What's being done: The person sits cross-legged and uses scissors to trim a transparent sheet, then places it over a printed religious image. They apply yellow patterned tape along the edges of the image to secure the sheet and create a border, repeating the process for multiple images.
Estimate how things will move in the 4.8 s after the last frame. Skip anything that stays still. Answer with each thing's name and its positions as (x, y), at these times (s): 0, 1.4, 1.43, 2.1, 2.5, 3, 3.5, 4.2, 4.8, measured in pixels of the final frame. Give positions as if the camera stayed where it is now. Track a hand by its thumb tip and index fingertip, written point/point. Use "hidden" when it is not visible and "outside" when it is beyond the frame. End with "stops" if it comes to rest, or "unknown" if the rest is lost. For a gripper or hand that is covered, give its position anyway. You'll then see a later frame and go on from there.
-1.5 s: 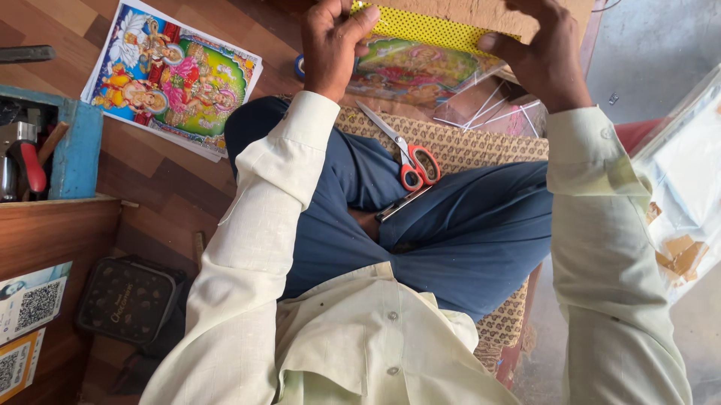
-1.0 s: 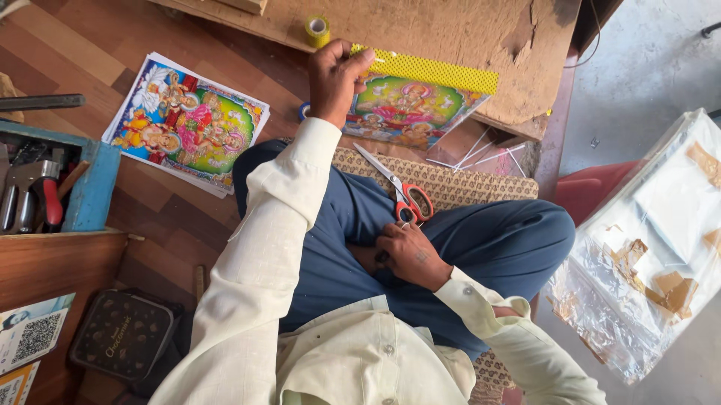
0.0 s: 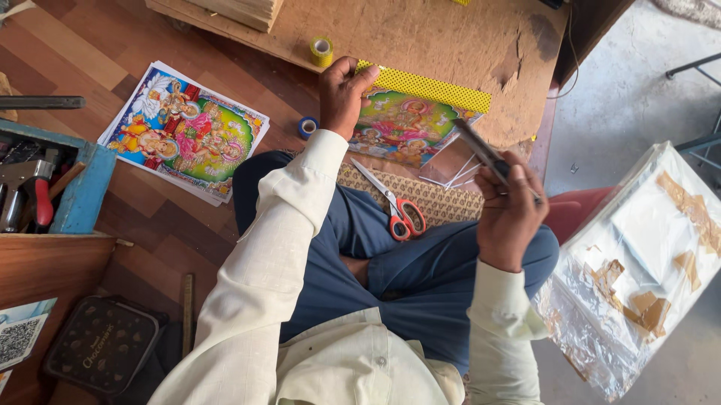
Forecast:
slim metal stapler: (496, 163) (445, 158) (445, 159) (448, 148) (427, 172) (421, 172) (478, 175) (400, 234) (400, 234)
left hand: (375, 66)/(370, 77) (370, 80)/(367, 88) (370, 80)/(368, 88) (368, 86)/(366, 95) (365, 90)/(361, 100) (366, 93)/(361, 101) (366, 96)/(364, 101) (368, 89)/(369, 90) (366, 80)/(368, 88)
right hand: (521, 173)/(514, 156) (444, 164)/(453, 150) (444, 165)/(453, 150) (452, 153)/(458, 140) (429, 178)/(432, 163) (416, 171)/(421, 157) (467, 176)/(473, 165) (401, 119)/(426, 79) (394, 91)/(406, 99)

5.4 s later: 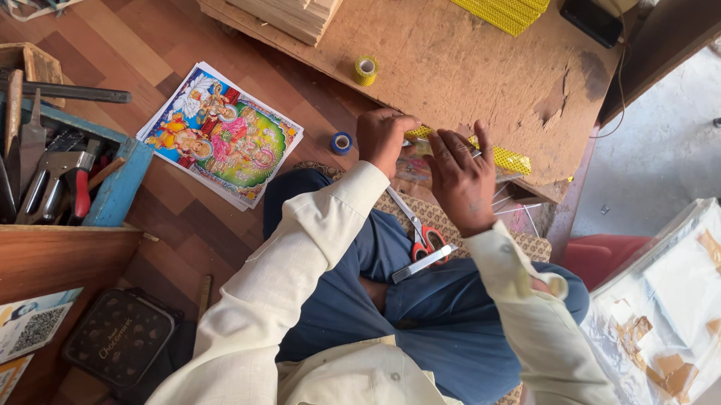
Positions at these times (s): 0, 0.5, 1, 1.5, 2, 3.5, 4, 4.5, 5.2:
deity picture board with yellow tape border: (445, 164) (459, 166) (467, 170) (468, 162) (470, 168) (474, 167) (477, 171) (473, 170) (468, 169)
left hand: (416, 118)/(414, 125) (427, 116)/(417, 113) (500, 177)/(495, 127) (503, 147)/(482, 141) (500, 153)/(479, 145) (458, 148)/(450, 113) (482, 158)/(480, 133) (466, 153)/(477, 137) (455, 148)/(476, 149)
right hand: (429, 154)/(432, 136) (442, 150)/(436, 138) (524, 173)/(518, 182) (534, 159)/(533, 163) (534, 162)/(524, 159) (493, 173)/(549, 149) (510, 197)/(536, 186) (424, 198)/(438, 194) (409, 212)/(433, 201)

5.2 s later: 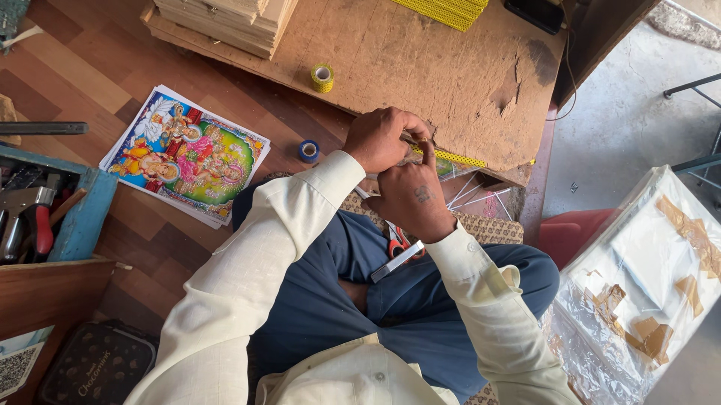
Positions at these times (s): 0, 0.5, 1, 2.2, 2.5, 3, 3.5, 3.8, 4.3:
deity picture board with yellow tape border: (419, 161) (413, 160) (403, 164) (418, 160) (420, 165) (409, 163) (475, 99) (413, 111) (408, 105)
yellow patterned tape roll: (322, 78) (322, 78) (322, 78) (322, 78) (322, 78) (322, 78) (322, 77) (318, 70) (402, 175)
left hand: (405, 143)/(425, 141) (409, 147)/(419, 128) (426, 141)/(419, 138) (425, 151)/(414, 148) (423, 155)/(414, 153) (405, 148)/(388, 99) (344, 91)/(327, 54) (330, 68)/(324, 54) (405, 177)/(407, 163)
right hand: (369, 208)/(391, 195) (391, 177)/(398, 171) (421, 163)/(430, 143) (488, 157)/(472, 139) (494, 164)/(468, 156) (476, 161)/(472, 151) (544, 167)/(527, 155) (472, 157)/(462, 154) (446, 173)/(437, 167)

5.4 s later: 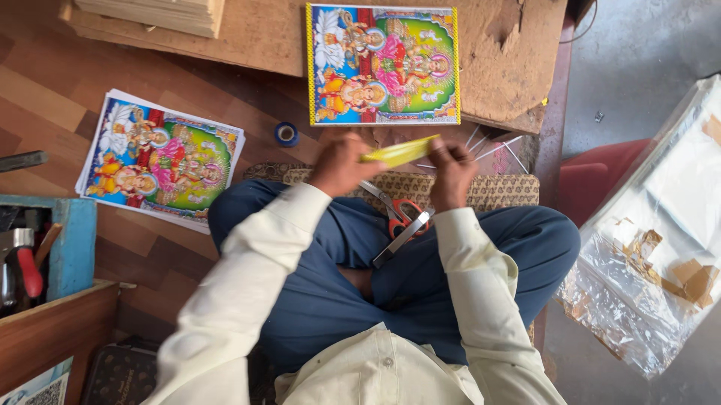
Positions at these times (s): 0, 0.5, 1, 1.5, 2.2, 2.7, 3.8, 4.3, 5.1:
left hand: (383, 169)/(366, 161) (323, 138)/(293, 138) (317, 122)/(309, 116) (316, 120)/(309, 115) (315, 126)/(304, 123) (312, 117)/(303, 117) (312, 118)/(307, 121) (318, 119)/(313, 123) (317, 124)/(316, 126)
right hand: (436, 139)/(435, 142) (465, 119)/(461, 126) (463, 118)/(461, 125) (461, 117)/(458, 124) (453, 117)/(454, 112) (452, 116)/(453, 112) (457, 118)/(457, 112) (353, 149)/(357, 120) (416, 124)/(444, 106)

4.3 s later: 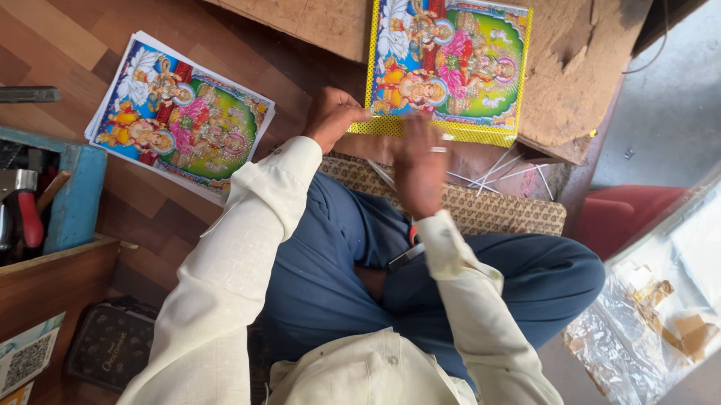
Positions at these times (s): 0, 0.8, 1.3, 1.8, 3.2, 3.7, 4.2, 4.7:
deity picture board with yellow tape border: (447, 65) (447, 65) (447, 65) (447, 65) (447, 65) (447, 65) (499, 76) (442, 136)
orange-handled scissors: (406, 202) (406, 202) (414, 206) (401, 207) (390, 196) (405, 213) stops
left hand: (369, 113)/(362, 116) (368, 119)/(365, 120) (378, 117)/(379, 121) (382, 121)/(382, 122) (365, 100)/(360, 103) (344, 20)/outside (387, 34)/(368, 5) (406, 129)/(383, 97)
right hand: (399, 151)/(411, 122) (472, 139)/(504, 125) (421, 239)/(424, 229) (398, 243)/(410, 215) (373, 220)/(382, 198) (458, 137)/(444, 131) (508, 106)/(513, 91) (511, 171)/(511, 147)

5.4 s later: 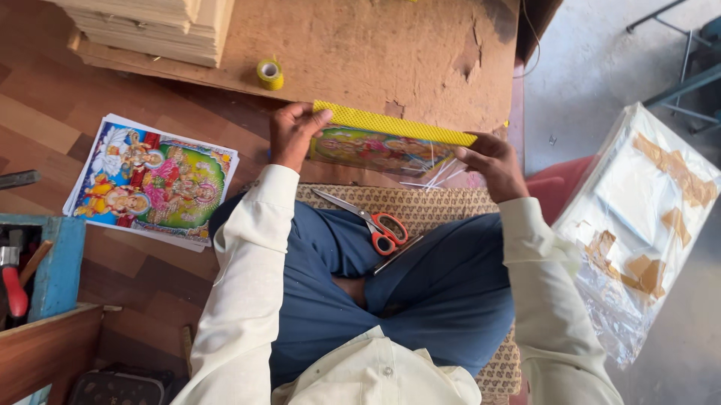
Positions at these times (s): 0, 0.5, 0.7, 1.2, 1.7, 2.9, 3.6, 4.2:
deity picture board with yellow tape border: (389, 141) (387, 144) (387, 144) (383, 144) (379, 146) (392, 155) (389, 156) (391, 141)
left hand: (328, 112)/(328, 112) (325, 108)/(323, 117) (325, 108)/(322, 119) (323, 110)/(318, 124) (317, 108)/(315, 123) (322, 117)/(319, 129) (314, 116)/(309, 119) (388, 133)/(400, 118)
right hand: (461, 150)/(464, 138) (465, 135)/(461, 139) (463, 136)/(460, 142) (450, 129)/(473, 114) (379, 126)/(389, 130) (369, 151)/(362, 134) (358, 142)/(352, 129) (412, 138)/(411, 119)

